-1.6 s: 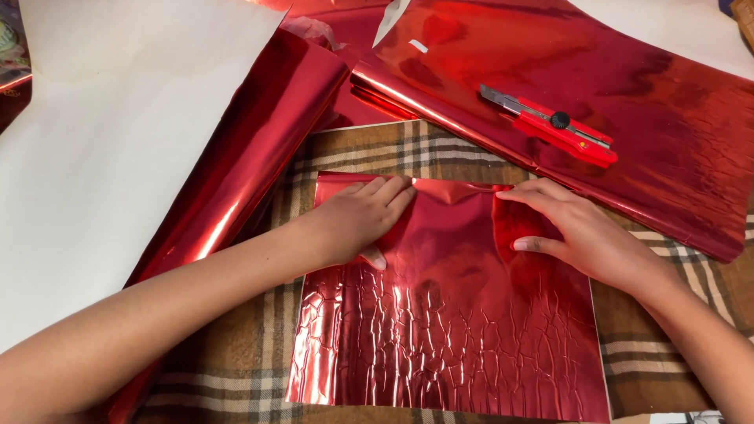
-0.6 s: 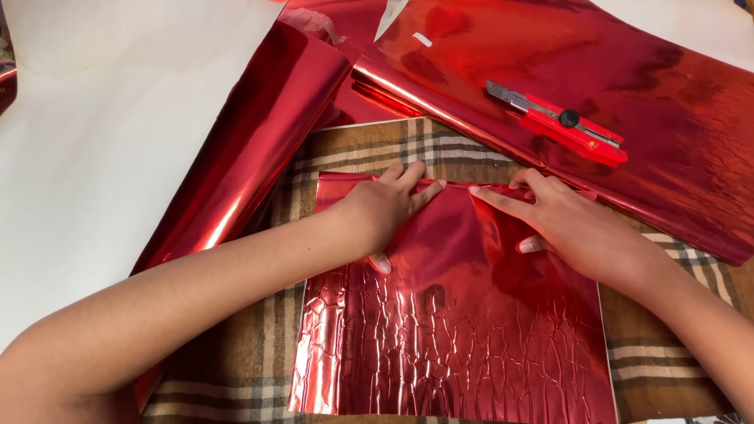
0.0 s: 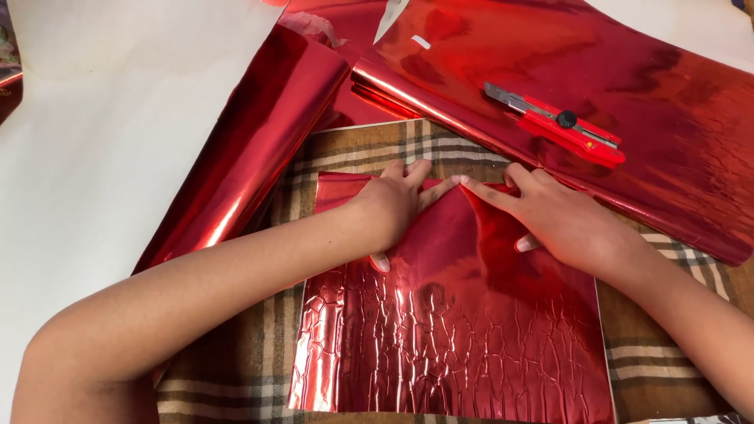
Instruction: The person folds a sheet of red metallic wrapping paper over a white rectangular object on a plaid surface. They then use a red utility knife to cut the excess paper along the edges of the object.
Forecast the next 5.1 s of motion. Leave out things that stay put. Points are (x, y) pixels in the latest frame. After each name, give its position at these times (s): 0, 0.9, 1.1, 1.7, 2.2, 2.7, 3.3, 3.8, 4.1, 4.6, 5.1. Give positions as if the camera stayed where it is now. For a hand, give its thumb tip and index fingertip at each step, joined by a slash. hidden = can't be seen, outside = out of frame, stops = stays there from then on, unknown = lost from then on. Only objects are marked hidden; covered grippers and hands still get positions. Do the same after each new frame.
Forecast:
folded red metallic paper sheet: (455, 294) (447, 296) (447, 297) (439, 301) (441, 300) (452, 304) (439, 277) (424, 290) (412, 280) (428, 243) (445, 198)
red utility knife: (557, 124) (557, 124) (557, 124) (557, 124) (557, 124) (557, 124) (557, 124) (556, 123) (558, 133) (565, 131) (582, 117)
left hand: (373, 279)/(459, 178) (369, 271)/(458, 180) (374, 273)/(459, 182) (369, 276)/(460, 190) (388, 257)/(395, 193) (385, 241)/(367, 171) (489, 353)/(503, 235) (470, 390)/(497, 270) (427, 207)/(395, 125) (458, 131)/(461, 92) (528, 140)/(535, 81)
right hand: (529, 243)/(464, 179) (550, 232)/(520, 189) (571, 231)/(538, 192) (650, 241)/(646, 214) (463, 248)/(451, 197) (479, 250)/(467, 205) (483, 236)/(522, 216) (561, 141)/(571, 108) (561, 151)/(573, 117) (567, 150)/(581, 117) (583, 142)/(603, 109)

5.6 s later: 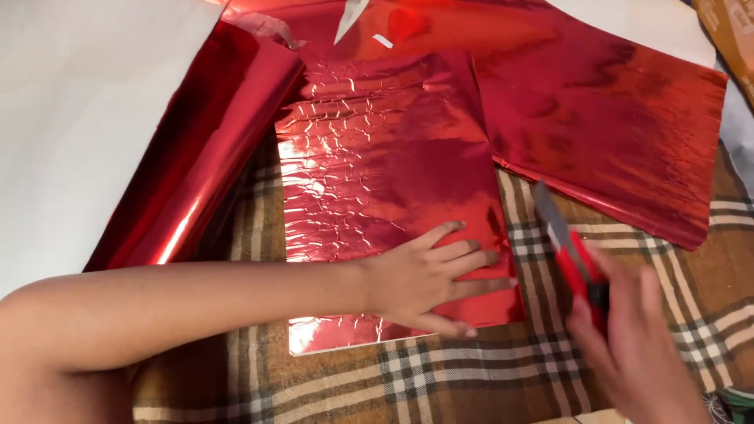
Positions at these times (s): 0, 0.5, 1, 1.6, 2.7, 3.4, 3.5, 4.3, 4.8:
red utility knife: (582, 273) (564, 406) (563, 400) (565, 383) (584, 328) (580, 316) (576, 312) (574, 280) (573, 279)
left hand: (469, 337)/(512, 284) (472, 335)/(522, 297) (476, 310)/(522, 288) (468, 347)/(519, 313) (473, 329)/(519, 287) stops
right hand: (578, 301)/(587, 243) (569, 419)/(567, 376) (582, 403)/(561, 372) (564, 391)/(579, 385) (580, 347)/(557, 291) (576, 334)/(550, 276) (573, 330)/(547, 273) (565, 287)/(544, 255) (563, 289)/(543, 253)

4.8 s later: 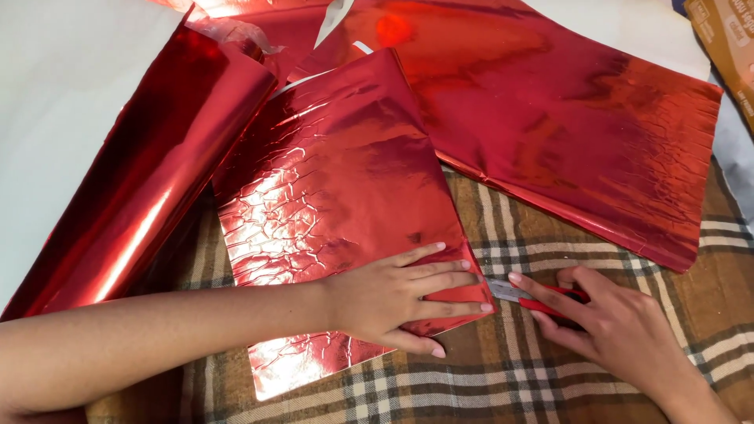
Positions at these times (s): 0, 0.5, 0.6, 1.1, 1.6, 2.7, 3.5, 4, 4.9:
folded red metallic paper sheet: (348, 218) (346, 219) (346, 219) (339, 242) (340, 240) (337, 264) (333, 276) stops
red utility knife: (549, 303) (547, 299) (545, 298) (546, 309) (538, 310) (540, 315) (538, 322) (537, 318) (528, 304)
left hand: (441, 356)/(487, 308) (441, 354)/(487, 307) (441, 355)/(486, 308) (444, 353)/(481, 324) (430, 345)/(471, 310) (429, 363)/(476, 327) (425, 365)/(467, 312) (425, 366)/(467, 314) (427, 368)/(472, 318)
right hand: (540, 312)/(519, 274) (540, 309)/(519, 267) (542, 306)/(520, 265) (536, 318)/(514, 280) (534, 321)/(512, 279) (532, 325)/(505, 286) (537, 336)/(513, 291) (538, 328)/(513, 286) (525, 319)/(504, 272)

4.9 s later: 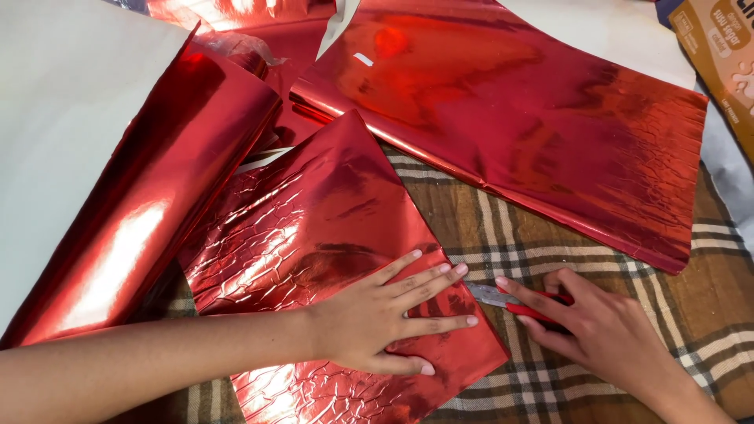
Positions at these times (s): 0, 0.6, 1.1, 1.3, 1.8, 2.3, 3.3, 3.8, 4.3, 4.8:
folded red metallic paper sheet: (339, 286) (338, 287) (334, 303) (334, 300) (333, 289) (331, 272) (337, 274) stops
red utility knife: (530, 306) (526, 297) (528, 311) (529, 312) (513, 265) stops
left hand: (434, 370)/(477, 320) (432, 374)/(475, 320) (407, 378)/(454, 325) (411, 378)/(456, 325) (413, 361)/(454, 300) (402, 317)/(452, 291) (417, 342)/(456, 287) (418, 337)/(447, 261) (416, 340)/(451, 274) (416, 342)/(450, 275)
right hand: (527, 321)/(506, 275) (522, 312)/(500, 271) (521, 320)/(498, 286) (522, 322)/(499, 285) (508, 281)/(478, 256) (506, 276)/(480, 248) stops

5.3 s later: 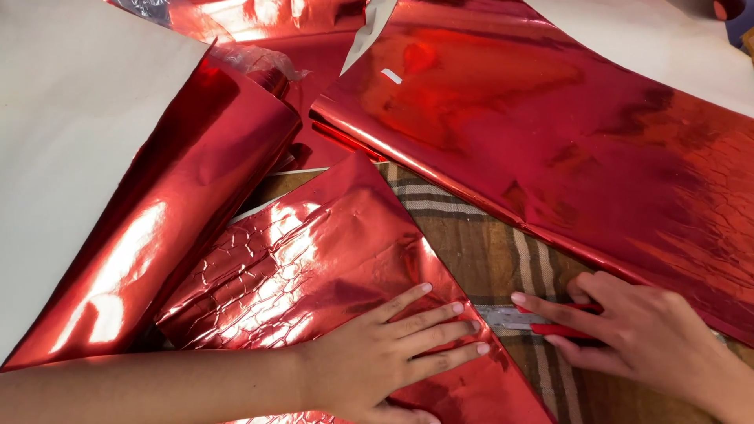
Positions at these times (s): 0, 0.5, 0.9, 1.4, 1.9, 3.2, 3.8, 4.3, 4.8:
left hand: outside/(485, 347) outside/(485, 352) outside/(472, 317) outside/(472, 324) outside/(472, 328) outside/(478, 338) (430, 402)/(472, 320) stops

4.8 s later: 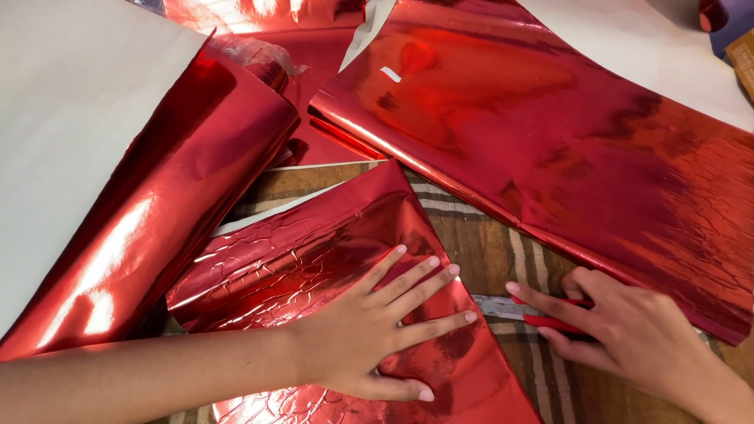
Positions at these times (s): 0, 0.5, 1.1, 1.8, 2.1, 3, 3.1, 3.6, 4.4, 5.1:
folded red metallic paper sheet: (349, 325) (350, 327) (348, 337) (348, 336) (346, 336) (341, 344) stops
red utility knife: (548, 314) (539, 315) (546, 329) (547, 324) (542, 321) (541, 329) stops
left hand: (431, 396)/(474, 314) (432, 403)/(477, 319) (433, 339)/(442, 227) (455, 331)/(415, 192) (453, 332)/(414, 194) (456, 351)/(422, 209) (457, 355)/(423, 210) (460, 370)/(443, 220) outside/(483, 327) outside/(484, 336)
right hand: (543, 332)/(514, 283) (535, 330)/(506, 284) (543, 344)/(511, 296) (545, 340)/(514, 292) (538, 337)/(509, 289) (536, 347)/(504, 295) (531, 345)/(500, 295) (532, 348)/(500, 299) (535, 345)/(504, 300) (540, 346)/(505, 296)

